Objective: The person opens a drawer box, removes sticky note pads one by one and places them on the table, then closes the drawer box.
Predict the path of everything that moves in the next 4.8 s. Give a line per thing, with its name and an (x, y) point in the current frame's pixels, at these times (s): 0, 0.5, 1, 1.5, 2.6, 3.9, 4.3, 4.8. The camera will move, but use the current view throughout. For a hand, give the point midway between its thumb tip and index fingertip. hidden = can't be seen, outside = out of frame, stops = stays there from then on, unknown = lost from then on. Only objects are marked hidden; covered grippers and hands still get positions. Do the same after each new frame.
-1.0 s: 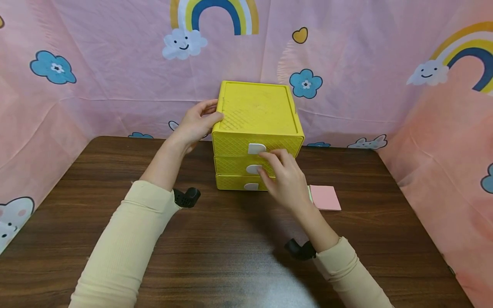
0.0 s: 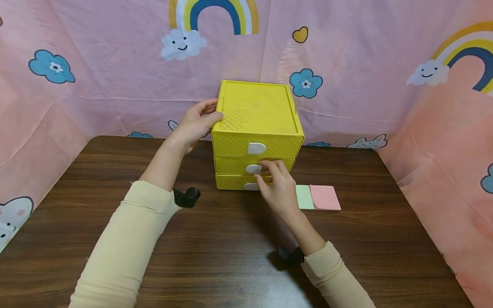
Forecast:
yellow plastic drawer with white handle: (253, 167) (253, 167) (254, 167) (253, 167) (253, 172) (253, 180) (253, 184) (252, 187)
right hand: (250, 169) (248, 169) (249, 168) (249, 170) (249, 179) (250, 194) (250, 200) (249, 207)

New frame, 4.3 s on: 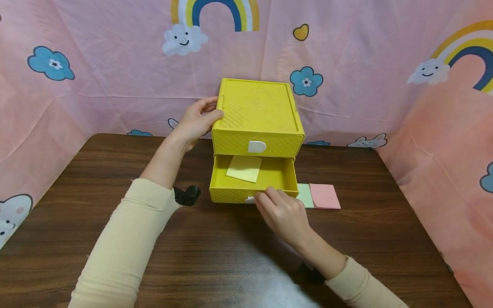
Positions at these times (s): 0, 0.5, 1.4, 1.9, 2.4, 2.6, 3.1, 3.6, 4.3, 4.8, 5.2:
yellow plastic drawer with white handle: (253, 181) (253, 185) (253, 190) (254, 193) (253, 196) (253, 197) (253, 198) (254, 199) (256, 203) stops
right hand: (250, 198) (249, 205) (250, 219) (251, 225) (249, 233) (248, 236) (249, 241) (250, 244) (255, 247) stops

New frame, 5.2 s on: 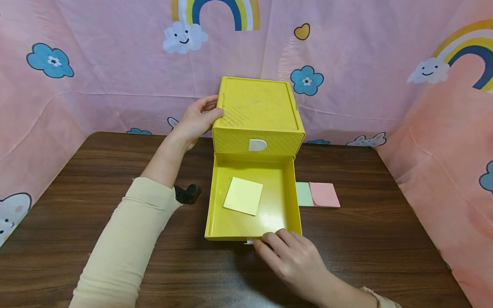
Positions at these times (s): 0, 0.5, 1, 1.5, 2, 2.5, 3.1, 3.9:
right hand: (252, 240) (249, 240) (245, 236) (242, 231) (239, 221) (236, 213) (228, 199) (227, 200)

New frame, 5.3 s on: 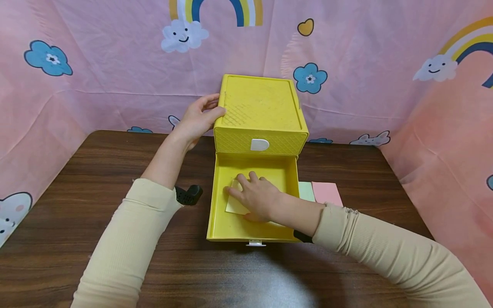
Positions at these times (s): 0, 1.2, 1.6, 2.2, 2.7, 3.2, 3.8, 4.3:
pale yellow sticky note pad: (243, 198) (249, 196) (254, 198) (264, 192) (276, 187) (296, 184) (315, 183) (326, 186)
right hand: (227, 203) (238, 199) (242, 200) (251, 195) (265, 190) (284, 186) (301, 185) (311, 188)

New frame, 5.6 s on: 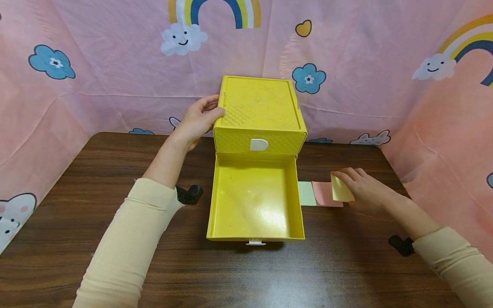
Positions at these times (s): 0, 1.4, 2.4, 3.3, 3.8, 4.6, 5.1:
pale yellow sticky note pad: (344, 188) (353, 195) stops
right hand: (331, 188) (344, 194) (342, 197) (339, 196) (340, 195) (339, 194) (338, 191)

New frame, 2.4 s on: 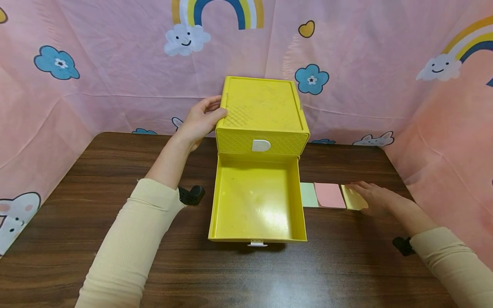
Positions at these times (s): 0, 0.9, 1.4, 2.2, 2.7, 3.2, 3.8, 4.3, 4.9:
right hand: (345, 198) (342, 198) (342, 196) (342, 196) (341, 193) (336, 188) (324, 187) (314, 188) (298, 194)

